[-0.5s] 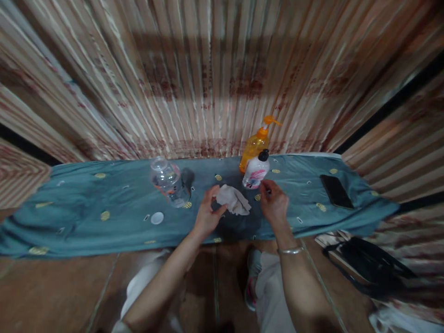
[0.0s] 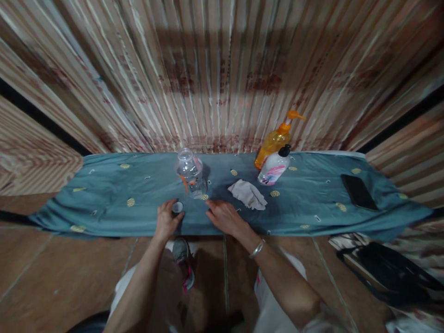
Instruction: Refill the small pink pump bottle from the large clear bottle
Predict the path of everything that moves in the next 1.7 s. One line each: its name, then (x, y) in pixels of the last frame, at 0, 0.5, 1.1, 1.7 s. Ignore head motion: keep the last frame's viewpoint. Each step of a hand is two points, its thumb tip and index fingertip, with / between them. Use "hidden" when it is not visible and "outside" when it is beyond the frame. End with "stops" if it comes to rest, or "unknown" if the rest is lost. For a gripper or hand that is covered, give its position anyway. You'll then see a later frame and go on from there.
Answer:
white bottle cap: (178, 207) (192, 207) (211, 201) (190, 151)
left hand: (183, 206)/(178, 198) (194, 209)/(191, 200) (214, 205)/(212, 192) (204, 183)/(172, 162)
right hand: (208, 212)/(205, 206) (201, 200)/(196, 205) (215, 195)/(211, 198) (192, 161)/(186, 145)

